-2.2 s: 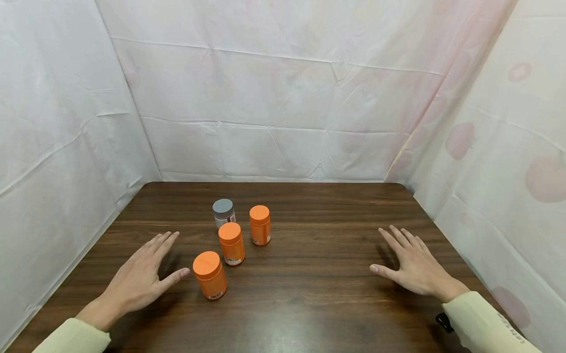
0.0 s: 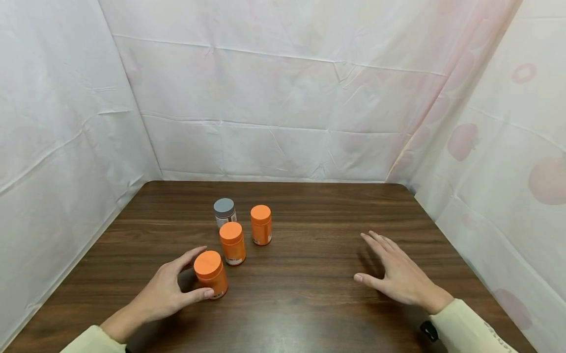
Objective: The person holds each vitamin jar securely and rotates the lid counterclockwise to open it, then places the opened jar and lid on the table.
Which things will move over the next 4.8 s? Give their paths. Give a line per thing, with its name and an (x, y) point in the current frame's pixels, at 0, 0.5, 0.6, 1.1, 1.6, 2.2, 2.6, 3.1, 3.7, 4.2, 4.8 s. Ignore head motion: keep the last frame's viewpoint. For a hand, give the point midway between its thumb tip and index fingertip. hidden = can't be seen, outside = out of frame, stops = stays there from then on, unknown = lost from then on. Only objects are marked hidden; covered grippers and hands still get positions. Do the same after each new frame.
orange vitamin jar: (212, 280) (212, 280) (212, 280) (213, 281) (213, 281) (215, 279) (222, 279) (230, 280) (239, 281) (245, 281) (252, 279)
orange jar lid: (208, 264) (208, 264) (208, 264) (208, 263) (208, 264) (211, 262) (218, 262) (228, 262) (241, 263) (250, 263) (260, 263)
left hand: (207, 269) (215, 277) (216, 278) (216, 279) (216, 280) (218, 280) (225, 281) (234, 282) (243, 282) (250, 281) (258, 281)
right hand: (359, 256) (356, 259) (355, 259) (353, 261) (350, 263) (347, 265) unknown

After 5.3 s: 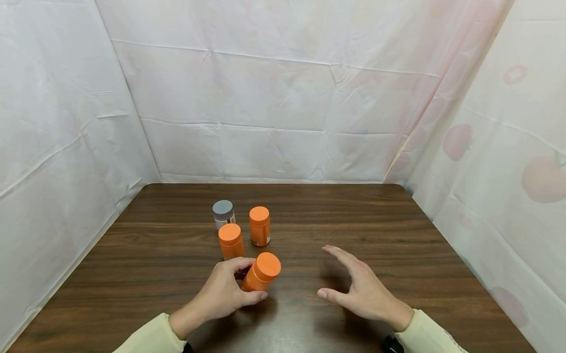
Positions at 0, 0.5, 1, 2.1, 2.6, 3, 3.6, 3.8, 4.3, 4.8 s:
orange vitamin jar: (257, 279) (264, 280) (271, 282) (283, 284) (287, 285) (290, 286) stops
orange jar lid: (267, 266) (276, 268) (284, 270) (298, 275) (303, 277) (307, 278) stops
left hand: (264, 283) (271, 285) (279, 286) (291, 292) (294, 295) (298, 295) stops
right hand: (320, 271) (317, 273) (310, 274) (302, 276) (300, 275) (299, 276) (299, 280) stops

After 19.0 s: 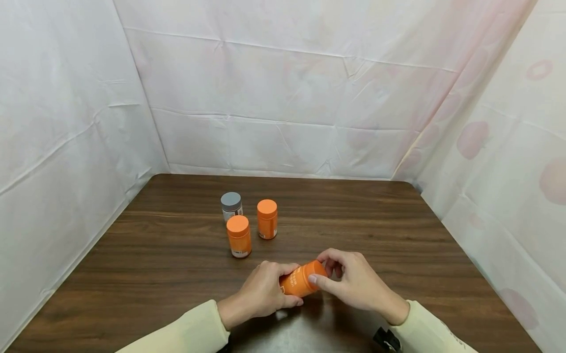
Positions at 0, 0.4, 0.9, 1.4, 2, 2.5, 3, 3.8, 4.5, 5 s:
right hand: (312, 274) (310, 277) (313, 279) (315, 282) (308, 276) (310, 275) (312, 276) (313, 280) (319, 278) (323, 277)

